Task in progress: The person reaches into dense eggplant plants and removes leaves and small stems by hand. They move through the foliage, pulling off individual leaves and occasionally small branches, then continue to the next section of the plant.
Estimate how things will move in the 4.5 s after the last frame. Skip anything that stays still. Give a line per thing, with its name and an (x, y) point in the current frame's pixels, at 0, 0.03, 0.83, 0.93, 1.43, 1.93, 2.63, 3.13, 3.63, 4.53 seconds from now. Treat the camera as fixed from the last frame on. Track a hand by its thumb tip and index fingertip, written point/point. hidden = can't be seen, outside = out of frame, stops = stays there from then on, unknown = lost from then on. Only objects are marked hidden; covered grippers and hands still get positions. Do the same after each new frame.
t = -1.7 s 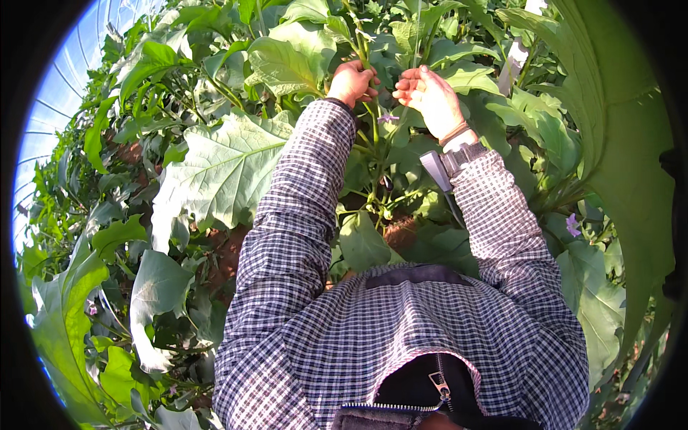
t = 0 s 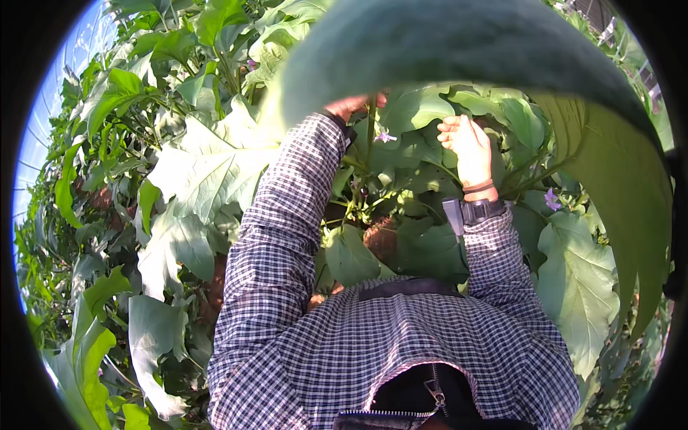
large lobed eggplant leaf: (576, 279) (576, 279) (576, 279) (576, 279) (576, 279) (576, 279) (600, 253) (552, 246) stops
left hand: (370, 83)/(374, 84) (373, 85)/(376, 86) (389, 255)/(382, 244) (370, 257)/(358, 249) (421, 244)/(420, 231) (510, 195)/(517, 168) (493, 208)/(495, 192) (514, 214)/(506, 197) (544, 224)/(534, 208) (540, 222)/(525, 211)
right hand: (465, 116)/(446, 118) (465, 122)/(448, 123) (473, 205)/(461, 208) (475, 212)/(464, 215) (500, 233)/(493, 225) (561, 193)/(559, 183) (538, 218)/(535, 213) (553, 240)/(549, 233) (553, 164)/(543, 159) (528, 157)/(517, 160)

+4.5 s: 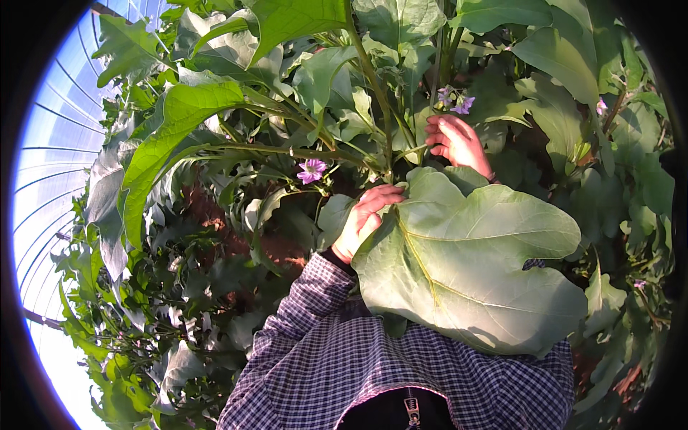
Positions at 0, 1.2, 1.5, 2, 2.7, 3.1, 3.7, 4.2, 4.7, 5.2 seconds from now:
large lobed eggplant leaf: (464, 256) (472, 259) (473, 254) (467, 258) (472, 248) (485, 236) stops
purple flower cluster: (456, 101) (456, 101) (437, 95) (407, 70) (345, 28) hidden hidden hidden (402, 37) (411, 44)
left hand: (381, 219)/(402, 199) (387, 215)/(409, 193) (388, 216)/(410, 193) (385, 215)/(406, 192) (386, 205)/(405, 177) (401, 91)/(392, 72) (426, 93)/(414, 71) (392, 60)/(408, 55) (403, 63)/(424, 59) (405, 68)/(430, 71)
right hand: (440, 119)/(428, 125) (423, 129)/(414, 104) (454, 91)/(453, 79) (460, 99)/(463, 98) (370, 35)/(362, 26) (391, 49)/(383, 24) (413, 21)/(405, 15) (415, 31)/(406, 13) (426, 42)/(417, 31) (433, 47)/(437, 41)

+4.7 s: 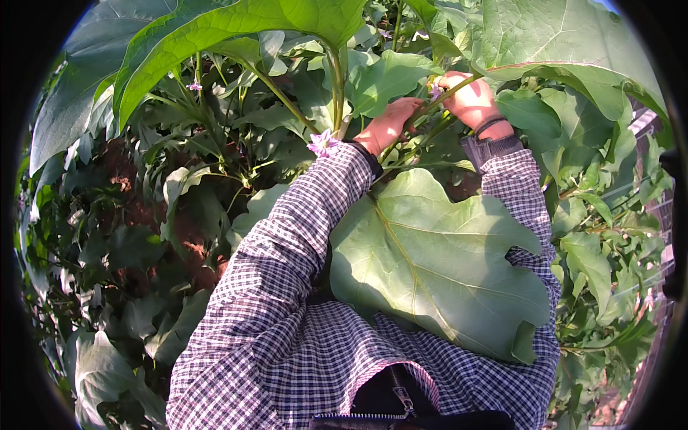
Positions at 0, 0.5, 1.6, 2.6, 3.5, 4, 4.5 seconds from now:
purple flower cluster: (435, 88) (438, 96) (528, 155) hidden hidden hidden hidden
left hand: (411, 102)/(425, 106) (414, 109)/(428, 119) (389, 115)/(389, 96) (285, 194)/(295, 168) (372, 97)/(391, 86) (413, 78)/(426, 94) (381, 65)/(407, 83)
right hand: (435, 94)/(433, 83) (438, 101)/(442, 98) (545, 134)/(536, 125) (470, 187)/(455, 164) (401, 109)/(400, 97) (442, 108)/(443, 96) (397, 73)/(402, 71)

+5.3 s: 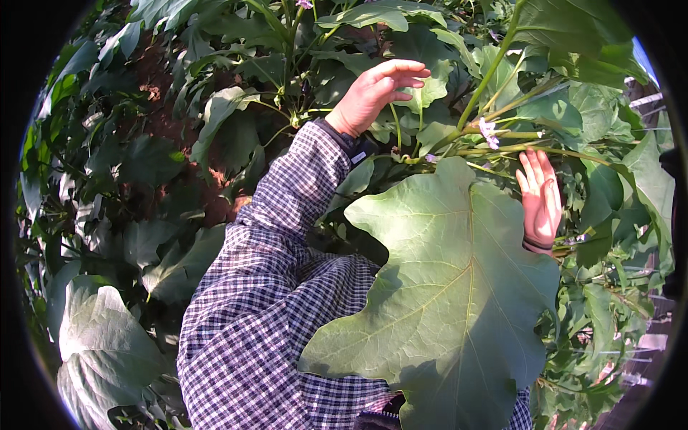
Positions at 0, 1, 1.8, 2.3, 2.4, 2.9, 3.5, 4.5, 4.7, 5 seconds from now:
large lobed eggplant leaf: (446, 290) (445, 245) (445, 246) (442, 244) (442, 245) (442, 244) (442, 239) (437, 228) (443, 235) (496, 301)
left hand: (395, 81)/(424, 69) (388, 148)/(385, 147) (391, 159)/(397, 154) (393, 157)/(393, 158) (393, 156)/(393, 158) (390, 162)/(389, 160) (393, 168)/(398, 159) (317, 209)/(317, 190) (292, 161)/(290, 140) (320, 196)/(325, 186)
right hand: (546, 178)/(537, 162) (462, 253)/(498, 221) (467, 260)/(507, 233) (466, 263)/(504, 236) (466, 265)/(504, 237) (465, 266)/(504, 239) (465, 266)/(504, 238) (467, 258)/(504, 227) (466, 259)/(497, 228) (478, 293)/(492, 276)

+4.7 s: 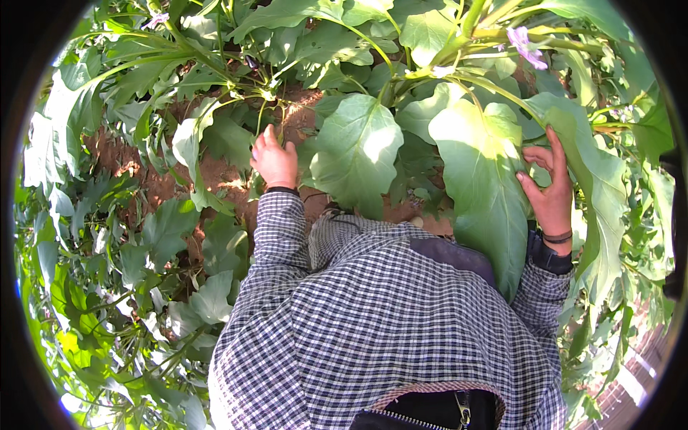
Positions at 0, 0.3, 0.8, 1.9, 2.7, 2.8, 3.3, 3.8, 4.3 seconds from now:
large lobed eggplant leaf: (495, 177) (355, 140) stops
left hand: (288, 146)/(271, 129) (337, 168)/(336, 156) (534, 233)/(525, 182) (544, 4)/outside outside outside (530, 18)/outside (492, 149)/(501, 131) (548, 152)/(559, 138)
right hand: (523, 175)/(547, 130) (545, 200)/(554, 178) (565, 218)/(570, 206) unknown

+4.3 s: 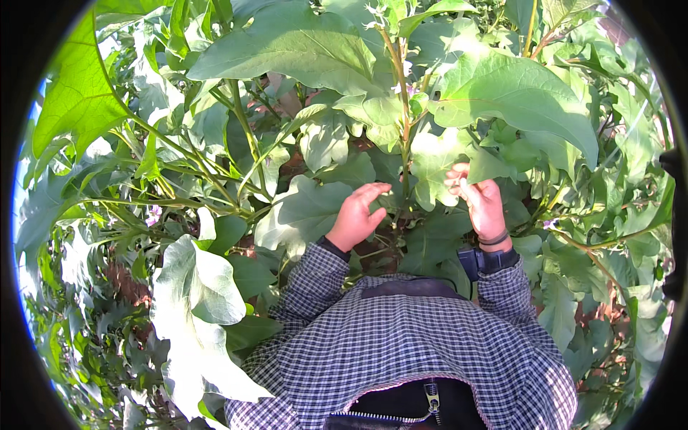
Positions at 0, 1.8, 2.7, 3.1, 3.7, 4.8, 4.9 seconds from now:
small purple blossom: (407, 69) (488, 95) hidden hidden hidden hidden hidden
left hand: (377, 208)/(383, 184) (343, 222)/(339, 206) (414, 117)/(393, 90) (405, 119)/(393, 91) (394, 135)/(388, 112) (386, 158)/(381, 132) (385, 160)/(380, 133)
right hand: (463, 175)/(456, 165) (517, 106)/(507, 96) (493, 107)/(516, 88) (486, 57)/(497, 49) (456, 50)/(444, 47) (430, 133)/(428, 124) (436, 151)/(434, 145)

